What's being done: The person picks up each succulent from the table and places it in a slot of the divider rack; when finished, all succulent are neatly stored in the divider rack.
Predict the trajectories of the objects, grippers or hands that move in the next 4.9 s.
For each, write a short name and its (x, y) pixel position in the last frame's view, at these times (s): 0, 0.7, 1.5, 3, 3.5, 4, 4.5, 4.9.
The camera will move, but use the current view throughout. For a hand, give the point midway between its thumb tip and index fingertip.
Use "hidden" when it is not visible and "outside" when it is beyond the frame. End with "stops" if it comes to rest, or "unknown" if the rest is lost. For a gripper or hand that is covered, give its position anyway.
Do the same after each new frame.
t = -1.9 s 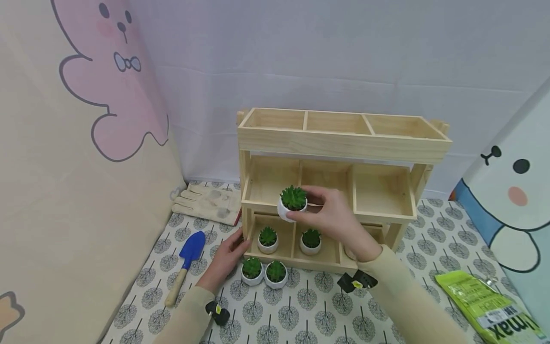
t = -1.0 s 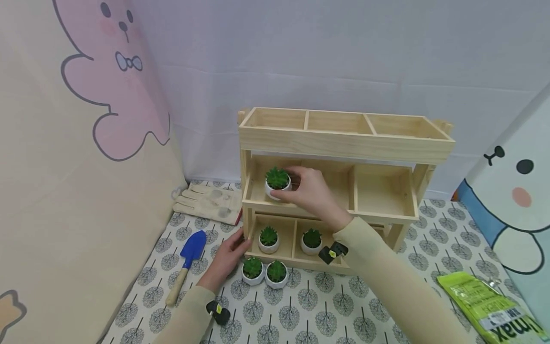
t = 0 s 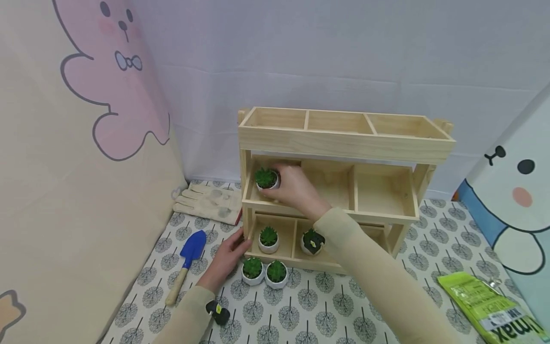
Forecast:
right hand: (262, 182) (266, 186) (270, 189) (283, 212) (282, 224) (282, 240) (281, 259) (280, 272)

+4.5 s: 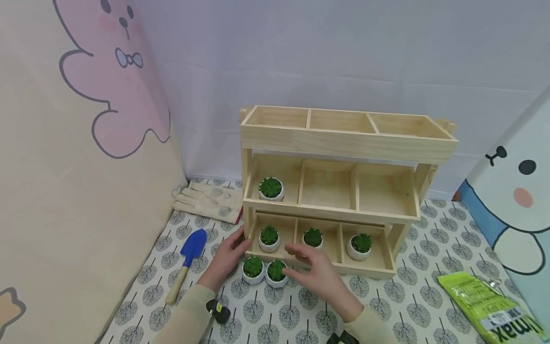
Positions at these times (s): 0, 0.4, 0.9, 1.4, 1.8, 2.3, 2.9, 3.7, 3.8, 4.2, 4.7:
succulent in white pot: (277, 273) (277, 273) (277, 273) (275, 276) (275, 276) (276, 277) (280, 277) (293, 268) (295, 266) (300, 257) (310, 244)
right hand: (282, 258) (281, 271) (278, 273) (273, 275) (271, 277) (271, 277) (276, 276) (288, 266) (290, 265) (295, 256) (305, 243)

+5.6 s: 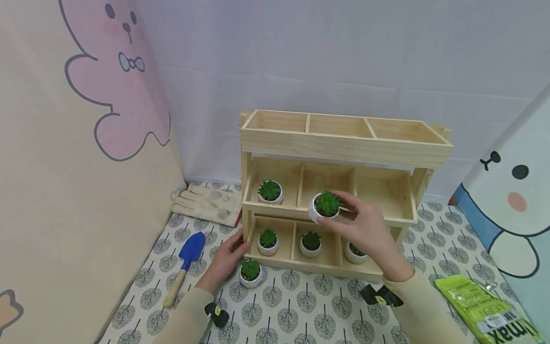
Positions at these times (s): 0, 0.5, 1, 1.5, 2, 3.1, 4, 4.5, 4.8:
succulent in white pot: (325, 206) (327, 189) (323, 188) (321, 189) (322, 191) (323, 198) stops
right hand: (321, 208) (323, 190) (318, 188) (317, 188) (318, 190) (321, 194) (335, 205) (329, 225) (311, 242)

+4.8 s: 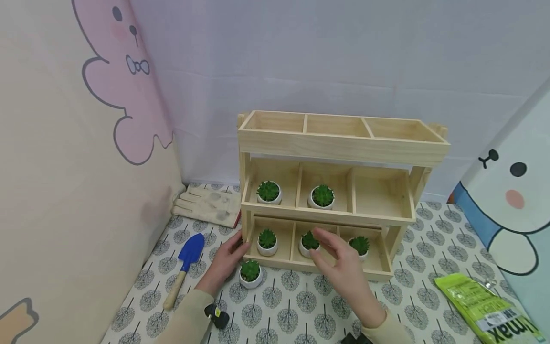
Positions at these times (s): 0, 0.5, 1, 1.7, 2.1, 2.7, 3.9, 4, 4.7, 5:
succulent in white pot: (250, 274) (250, 274) (250, 274) (249, 274) (247, 276) (246, 277) (259, 279) (260, 278) (278, 276) (289, 271)
right hand: (310, 242) (288, 260) (268, 268) (251, 273) (244, 274) (242, 276) (256, 276) (257, 276) (274, 274) (286, 271)

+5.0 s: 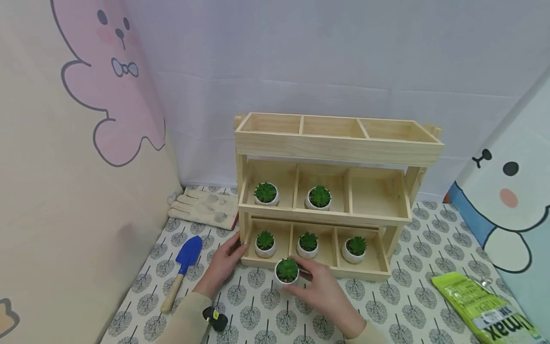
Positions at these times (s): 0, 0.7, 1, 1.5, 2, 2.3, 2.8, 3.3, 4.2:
succulent in white pot: (287, 272) (310, 264) (320, 259) (344, 247) (363, 236) (373, 225) (386, 202) (383, 195) (373, 196)
right hand: (284, 272) (308, 263) (318, 261) (343, 247) (362, 237) (371, 228) (384, 205) (379, 197) (371, 197)

